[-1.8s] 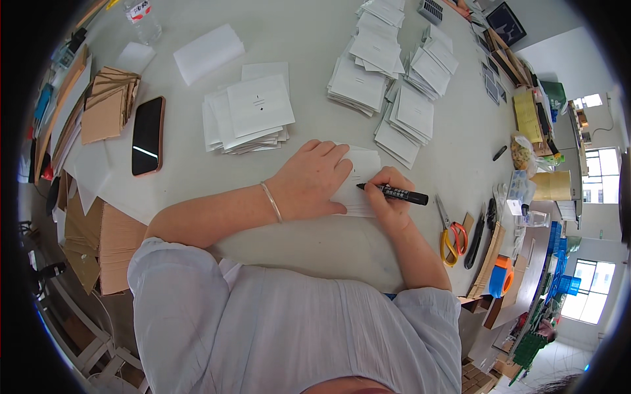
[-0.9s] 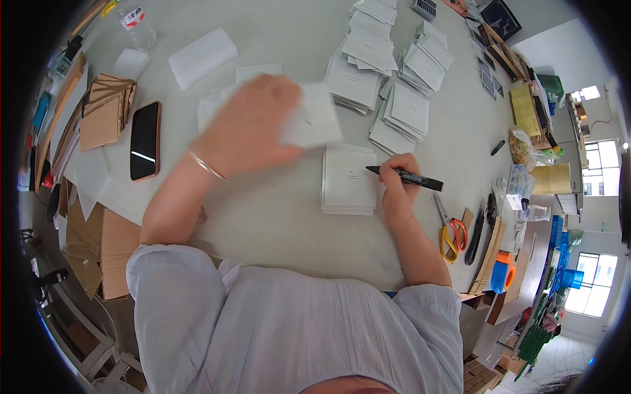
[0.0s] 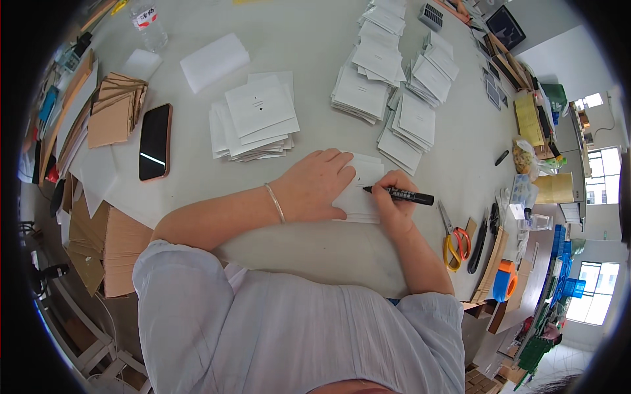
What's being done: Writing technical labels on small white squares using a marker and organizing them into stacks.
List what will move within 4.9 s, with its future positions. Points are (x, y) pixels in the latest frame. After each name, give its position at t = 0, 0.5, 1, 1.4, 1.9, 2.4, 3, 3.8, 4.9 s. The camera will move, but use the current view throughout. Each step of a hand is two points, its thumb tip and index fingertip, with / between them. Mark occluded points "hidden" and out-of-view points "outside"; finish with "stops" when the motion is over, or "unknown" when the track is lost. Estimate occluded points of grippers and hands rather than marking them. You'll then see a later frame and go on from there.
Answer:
black marker: (400, 194) (396, 204) (416, 199) (418, 187) (407, 188) (410, 184) (408, 180) (404, 182) (388, 192)
small white square: (359, 186) (359, 186) (359, 186) (323, 118) (260, 103) stops
left hand: (340, 213)/(347, 174) (340, 220)/(348, 181) (342, 216)/(349, 178) (303, 152)/(302, 109) (313, 167)/(313, 124) (346, 220)/(368, 167) (344, 221)/(365, 169) (339, 216)/(360, 170) (343, 215)/(348, 166)
right hand: (375, 188)/(380, 190) (370, 199)/(375, 199) (391, 191)/(396, 194) (401, 174)/(405, 175) (389, 177)/(395, 174) (394, 171)/(398, 168) (395, 167)/(396, 166) (391, 172)/(392, 167) (364, 185)/(368, 185)

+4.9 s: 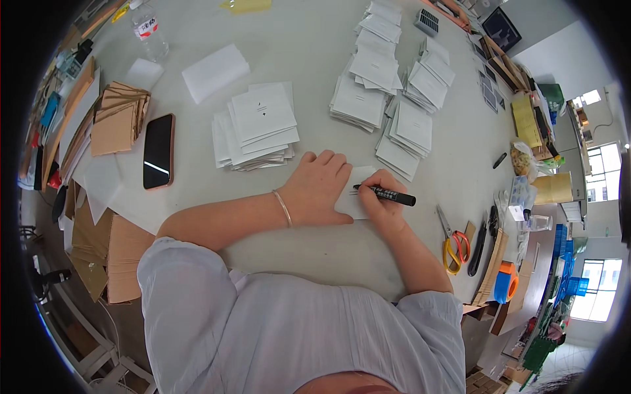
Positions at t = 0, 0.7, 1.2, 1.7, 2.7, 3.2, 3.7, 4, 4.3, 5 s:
black marker: (386, 194) (391, 205) (389, 205) (410, 199) (386, 194) (391, 203) (387, 204) (404, 195) (413, 183) (418, 177)
small white square: hidden hidden hidden hidden (355, 188) (355, 188) (355, 188) (355, 188) (344, 162) (272, 114)
left hand: (343, 218)/(348, 170) (343, 217)/(346, 169) (344, 216)/(346, 169) (342, 219)/(355, 173) (338, 220)/(343, 179) (337, 218)/(343, 178) (337, 220)/(343, 179) (338, 216)/(347, 178) (327, 189)/(332, 150) (274, 140)/(273, 108)
right hand: (363, 188)/(367, 187) (367, 201)/(371, 201) (366, 201)/(369, 200) (387, 188)/(395, 184) (365, 190)/(368, 187) (369, 200)/(372, 198) (368, 202)/(371, 200) (386, 192)/(390, 190) (409, 179)/(413, 175) (412, 167)/(411, 161)

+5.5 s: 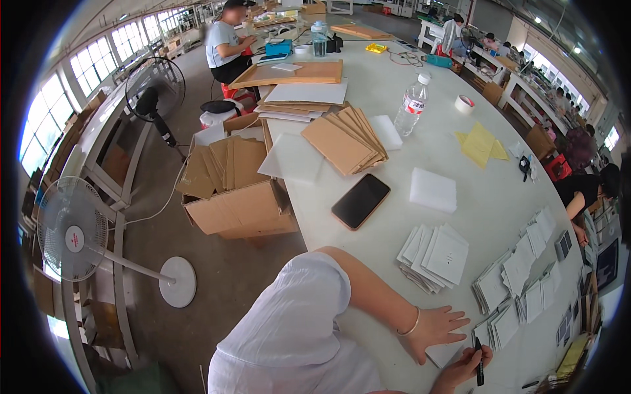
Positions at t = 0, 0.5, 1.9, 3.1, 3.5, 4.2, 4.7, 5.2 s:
left hand: (423, 359)/(463, 337) (421, 357)/(461, 339) (442, 329)/(449, 333) (450, 346)/(448, 343) (451, 346)/(449, 344) (438, 342)/(441, 342) (435, 338)/(440, 341) (442, 344)/(445, 346)
right hand: (482, 353)/(485, 348) (480, 355)/(484, 353) (464, 346)/(470, 344) (483, 353)/(484, 348) (483, 354)/(484, 350) (469, 351)/(473, 350) unknown

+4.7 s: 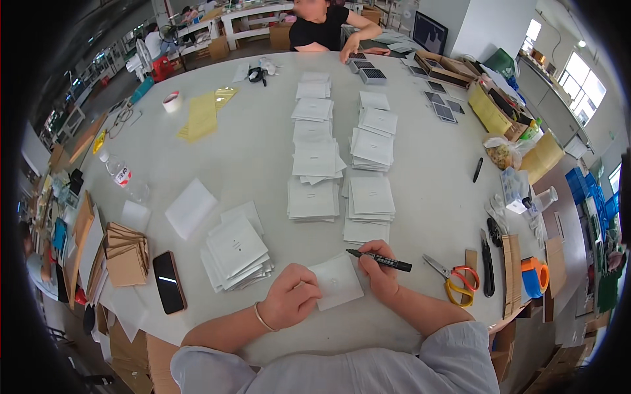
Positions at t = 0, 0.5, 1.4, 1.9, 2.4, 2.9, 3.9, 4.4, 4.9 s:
black marker: (387, 250) (390, 248) (399, 246) (400, 244) (397, 248) (400, 247) (382, 254) (406, 95) (368, 20)
left hand: (315, 295)/(316, 296) (327, 289)/(327, 291) (332, 284)/(324, 291) (333, 289)/(325, 297) (333, 291)/(327, 297) (333, 295)/(324, 301) (321, 297)/(322, 300) (328, 302)/(331, 306) (338, 300)/(337, 302)

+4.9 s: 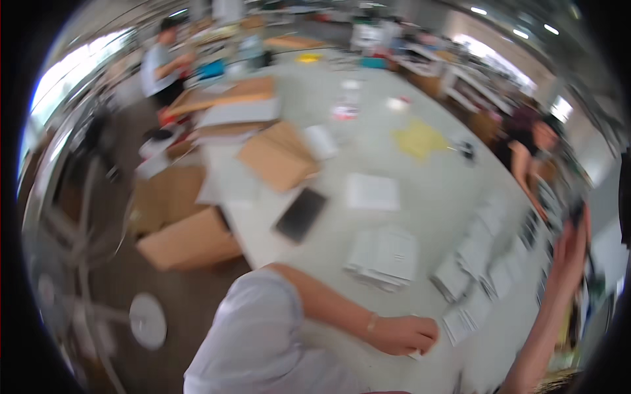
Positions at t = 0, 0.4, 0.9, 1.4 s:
black marker: (577, 215) (457, 351) (447, 354) (457, 354)
left hand: (418, 350)/(419, 352) (425, 349)/(419, 350) (421, 354)/(420, 354) (422, 363)/(428, 358)
right hand: (575, 228)/(582, 209) (440, 348)/(460, 335) (430, 350)/(448, 339) (432, 354)/(457, 338)

